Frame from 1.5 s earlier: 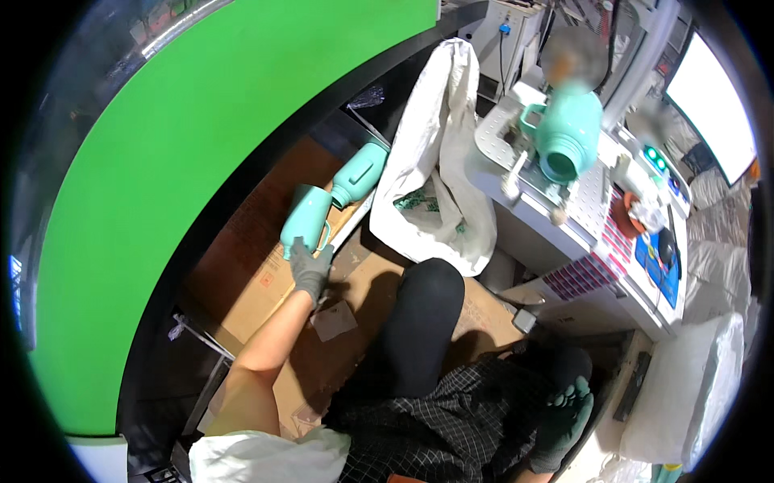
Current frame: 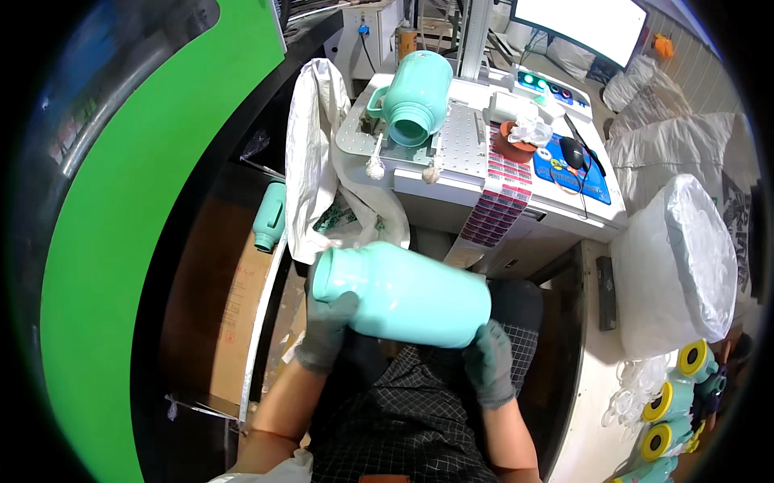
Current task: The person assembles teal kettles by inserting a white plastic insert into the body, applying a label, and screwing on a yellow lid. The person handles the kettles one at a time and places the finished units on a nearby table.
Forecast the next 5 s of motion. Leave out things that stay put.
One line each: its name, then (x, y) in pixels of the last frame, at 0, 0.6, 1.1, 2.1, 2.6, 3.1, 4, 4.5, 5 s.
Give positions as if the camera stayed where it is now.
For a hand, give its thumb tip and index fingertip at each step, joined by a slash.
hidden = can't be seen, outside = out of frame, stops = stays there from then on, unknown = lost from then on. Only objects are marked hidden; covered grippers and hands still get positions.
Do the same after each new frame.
teal kettle with handle: (405, 296) (421, 369) (409, 369) (444, 353) (432, 355) (435, 371) (467, 374) (534, 330) (526, 330)
left hand: (365, 300)/(344, 245) (474, 420)/(508, 365) (440, 407)/(456, 349) (455, 385)/(450, 307) (445, 376)/(448, 352) (448, 372)/(450, 354) (479, 388)/(484, 349) (495, 187)/(493, 172) (494, 188)/(491, 181)
right hand: (471, 332)/(464, 325) (479, 412)/(482, 398) (487, 311)/(508, 275) (560, 342)/(564, 332) (439, 388)/(453, 354) (443, 393)/(456, 372) (495, 411)/(526, 382) (529, 401)/(574, 373) (503, 401)/(558, 374)

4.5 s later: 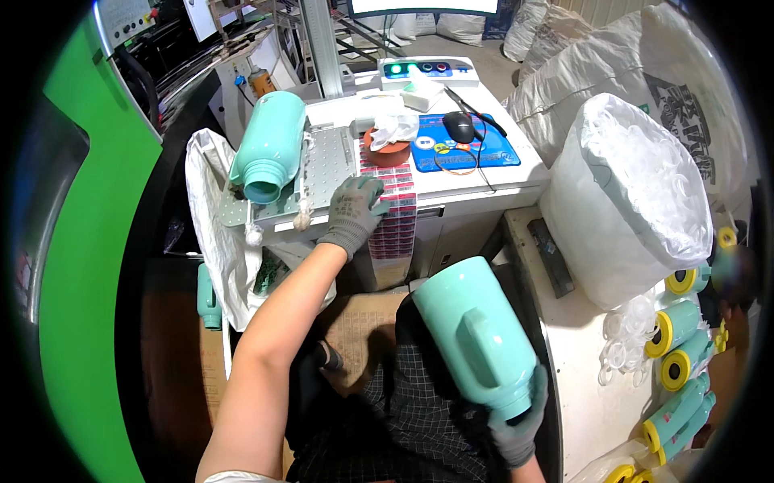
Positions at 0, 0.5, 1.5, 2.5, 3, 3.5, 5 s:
teal kettle with handle: (476, 336) (467, 339) (460, 316) (463, 321) (462, 324) (442, 283) (280, 136)
teal kettle with handle: (270, 142) (270, 142) (270, 142) hidden (350, 407) (317, 408) (293, 406)
red label sticker: hidden (390, 198) (421, 277) (429, 283) (431, 284) (406, 236) hidden
left hand: (388, 203)/(381, 188) (387, 205)/(383, 198) (304, 242)/(296, 216) unknown
right hand: (495, 408)/(539, 364) (467, 415)/(519, 372) (459, 397)/(501, 356) (452, 396)/(496, 355) (448, 396)/(493, 359) (453, 372)/(506, 320) (273, 172)/(262, 155)

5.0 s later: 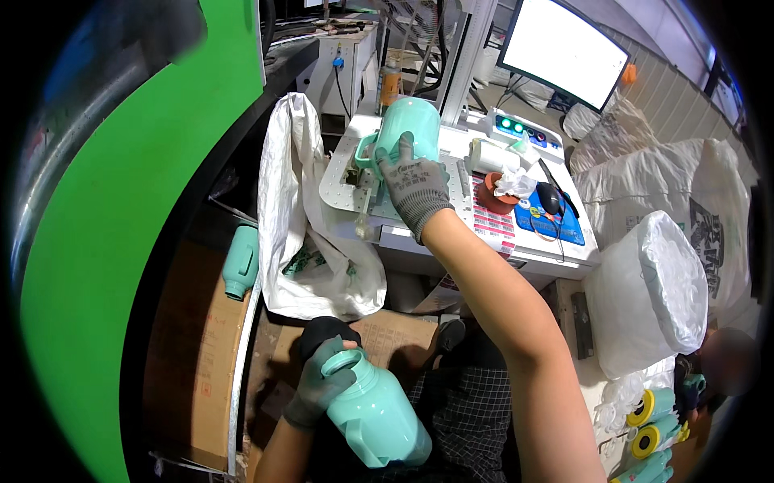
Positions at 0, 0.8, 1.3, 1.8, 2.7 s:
teal kettle with handle: (377, 413) (372, 398) (531, 413) (465, 387) (501, 406)
yellow lid: outside outside outside outside (573, 410)
left hand: (353, 379)/(354, 349) (288, 348)/(309, 334) (452, 372)/(457, 325) (415, 350)/(427, 320) (394, 359)/(411, 353)
right hand: (394, 172)/(384, 149) (456, 360)/(447, 366) (554, 428)/(539, 411) outside (552, 445)/(571, 409)

